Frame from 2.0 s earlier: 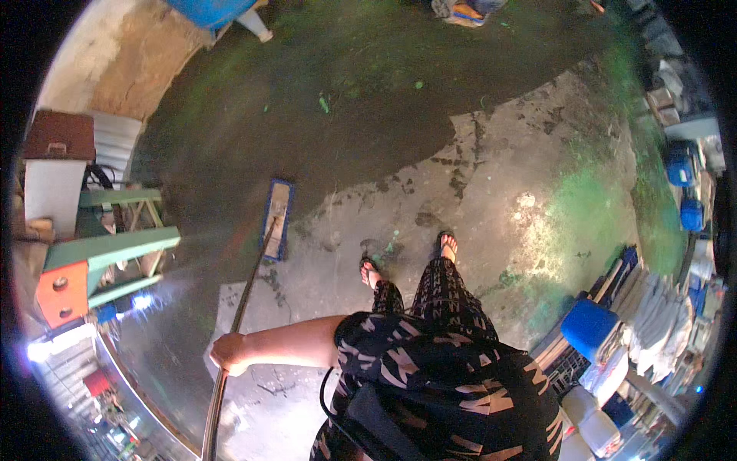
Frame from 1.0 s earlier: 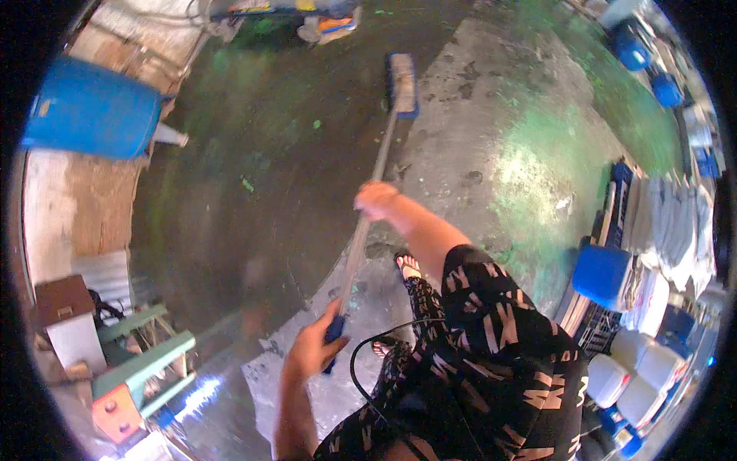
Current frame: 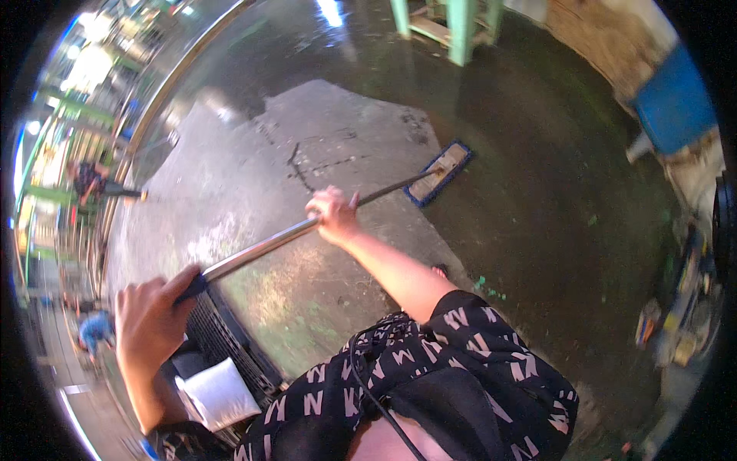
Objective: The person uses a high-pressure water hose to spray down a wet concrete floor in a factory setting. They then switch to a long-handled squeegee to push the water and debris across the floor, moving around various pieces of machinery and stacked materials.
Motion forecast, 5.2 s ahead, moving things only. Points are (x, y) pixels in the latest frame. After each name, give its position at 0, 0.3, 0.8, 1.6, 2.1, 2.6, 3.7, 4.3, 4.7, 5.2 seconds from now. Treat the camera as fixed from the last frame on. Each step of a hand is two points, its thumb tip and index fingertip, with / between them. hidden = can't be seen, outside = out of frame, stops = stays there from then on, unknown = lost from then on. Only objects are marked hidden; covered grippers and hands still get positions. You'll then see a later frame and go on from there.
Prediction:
flat mop with metal handle and blue head: (351, 206) (323, 156) (281, 106) (220, 77) (190, 82) (181, 77) (183, 91) (201, 118) (194, 134) (167, 241)
left hand: (191, 302)/(193, 267) (232, 224)/(239, 198) (187, 148)/(191, 131) (176, 98)/(180, 90) (159, 94)/(160, 89) (130, 97)/(137, 91) (142, 106)/(146, 103) (158, 136)/(144, 138) (399, 263)/(416, 276) (372, 262)/(379, 264)
right hand: (316, 213)/(314, 209) (325, 163)/(327, 156) (283, 140)/(279, 136) (238, 88)/(237, 85) (201, 98)/(199, 95) (187, 97)/(192, 94) (202, 101)/(209, 96) (232, 127)/(235, 123) (206, 139)/(212, 131) (139, 250)/(144, 252)

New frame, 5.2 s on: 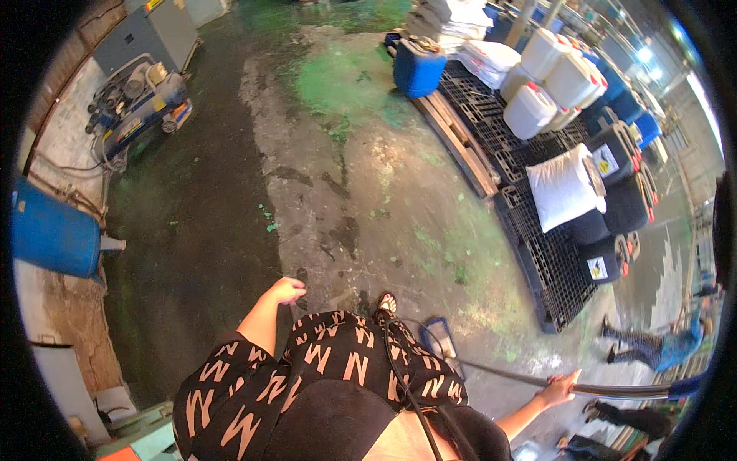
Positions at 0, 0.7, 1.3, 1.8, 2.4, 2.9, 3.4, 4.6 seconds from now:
flat mop with metal handle and blue head: (530, 379) (501, 76) outside outside outside outside outside hidden
left hand: (302, 291)/(301, 288) (287, 291)/(289, 295) (286, 29)/(281, 25) outside outside outside outside unknown
right hand: (577, 372)/(571, 369) (546, 48)/(540, 62) outside outside outside (410, 39)/(409, 41) (392, 16)/(394, 19) (426, 4)/(424, 5)

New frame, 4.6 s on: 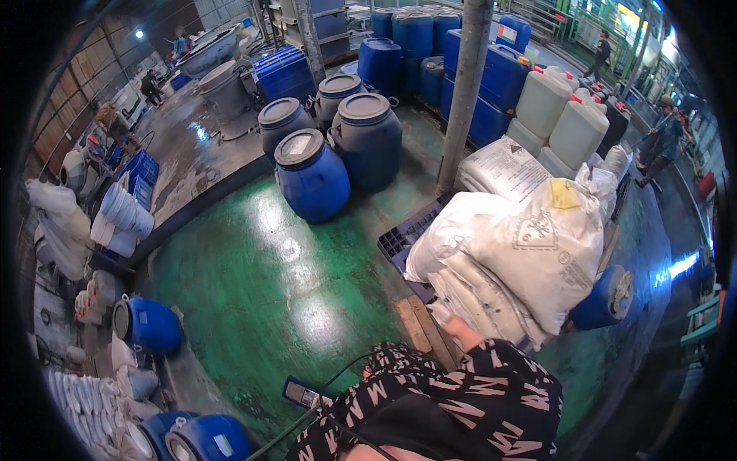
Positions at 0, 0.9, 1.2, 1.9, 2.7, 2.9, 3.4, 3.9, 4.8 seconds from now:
flat mop with metal handle and blue head: hidden (126, 261) (113, 202) (120, 173) (119, 130) (118, 118) (120, 111) (121, 106) (126, 100)
right hand: (439, 325)/(446, 330) (284, 173)/(288, 173) (306, 211)/(310, 214) (211, 132)/(214, 133) (223, 131)/(224, 133) (195, 111)/(197, 112) (177, 109)/(180, 109) (194, 103)/(196, 104) (180, 93)/(181, 93)

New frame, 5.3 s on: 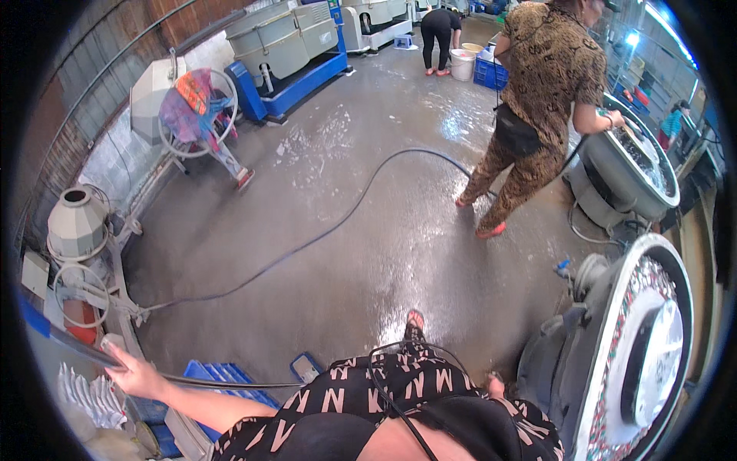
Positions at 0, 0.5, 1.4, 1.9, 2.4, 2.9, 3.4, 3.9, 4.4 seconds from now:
flat mop with metal handle and blue head: (190, 383) (259, 163) (366, 23) (406, 10) (469, 7) (521, 12) (561, 24) (575, 31) (571, 28)
left hand: (112, 339)/(109, 344) (192, 128)/(206, 142) outside/(347, 5) outside outside outside/(517, 3) (555, 14)/(559, 18) (569, 19)/(571, 22) (566, 18)/(567, 20)
right hand: (491, 371)/(487, 376) (452, 171)/(458, 176) (467, 92)/(470, 98) (483, 115)/(482, 122) (500, 112)/(498, 118) (544, 88)/(544, 92) (558, 111)/(556, 114) (594, 99)/(594, 102) (585, 103)/(586, 105)

